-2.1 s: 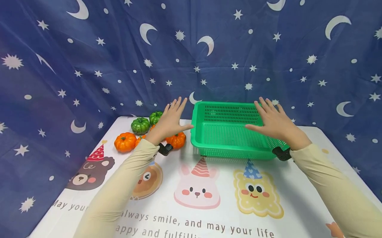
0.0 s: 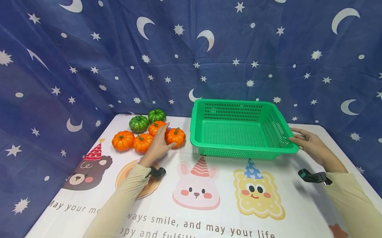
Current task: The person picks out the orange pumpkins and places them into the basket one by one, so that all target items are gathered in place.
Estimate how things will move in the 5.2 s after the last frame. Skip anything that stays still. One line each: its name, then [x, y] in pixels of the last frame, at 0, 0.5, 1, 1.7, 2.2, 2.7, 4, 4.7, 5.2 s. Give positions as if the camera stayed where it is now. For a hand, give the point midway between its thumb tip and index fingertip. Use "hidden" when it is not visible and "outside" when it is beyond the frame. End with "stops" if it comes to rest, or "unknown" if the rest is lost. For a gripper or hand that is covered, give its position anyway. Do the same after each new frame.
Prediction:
orange toy pumpkin: [175, 138] [176, 138] [176, 138] [177, 139] [175, 133] [172, 116] [223, 102] [243, 110] [251, 119]
left hand: [172, 133] [173, 134] [174, 137] [174, 138] [172, 132] [168, 115] [220, 101] [240, 109] [248, 118]

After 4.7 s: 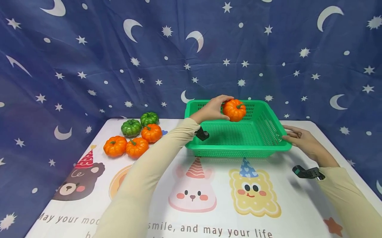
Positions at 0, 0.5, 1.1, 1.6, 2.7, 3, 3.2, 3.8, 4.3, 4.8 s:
orange toy pumpkin: [235, 110] [243, 119] [249, 128] [254, 134] [256, 140] stops
left hand: [232, 109] [241, 118] [247, 126] [252, 131] [255, 138] [255, 138] [255, 139] [254, 139] [252, 137] [248, 133]

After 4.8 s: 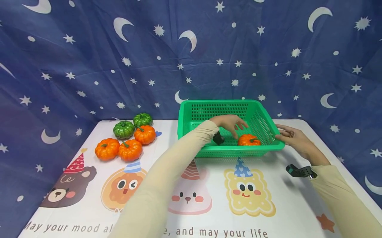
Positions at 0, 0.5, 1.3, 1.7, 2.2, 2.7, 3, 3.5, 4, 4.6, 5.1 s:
left hand: [243, 133] [236, 126] [219, 116] [207, 113] [188, 109] [168, 110] [154, 113] [137, 122] [127, 133] [125, 140] [126, 143]

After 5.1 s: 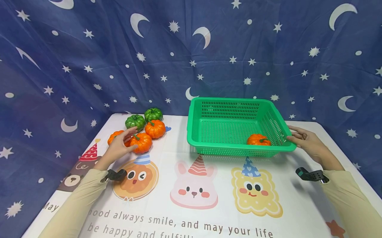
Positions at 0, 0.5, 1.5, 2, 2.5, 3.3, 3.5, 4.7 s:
left hand: [137, 137] [137, 138] [138, 138] [138, 139] [139, 141] [139, 144] [139, 144] [142, 144]

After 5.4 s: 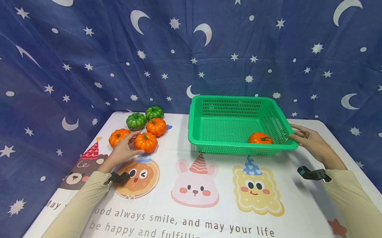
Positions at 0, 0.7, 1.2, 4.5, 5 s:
orange toy pumpkin: [146, 143] [148, 143] [148, 142] [210, 99] [220, 98]
left hand: [142, 141] [143, 141] [144, 140] [206, 97] [217, 95]

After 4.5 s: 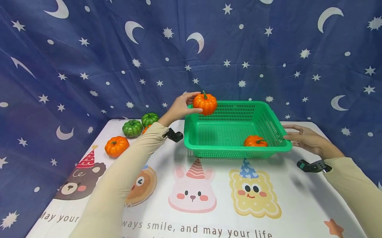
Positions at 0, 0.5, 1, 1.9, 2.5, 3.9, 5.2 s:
orange toy pumpkin: [205, 104] [215, 103] [229, 106] [244, 115] [248, 116] [244, 128] [244, 129]
left hand: [201, 102] [211, 100] [226, 103] [241, 111] [245, 113] [243, 124] [241, 126]

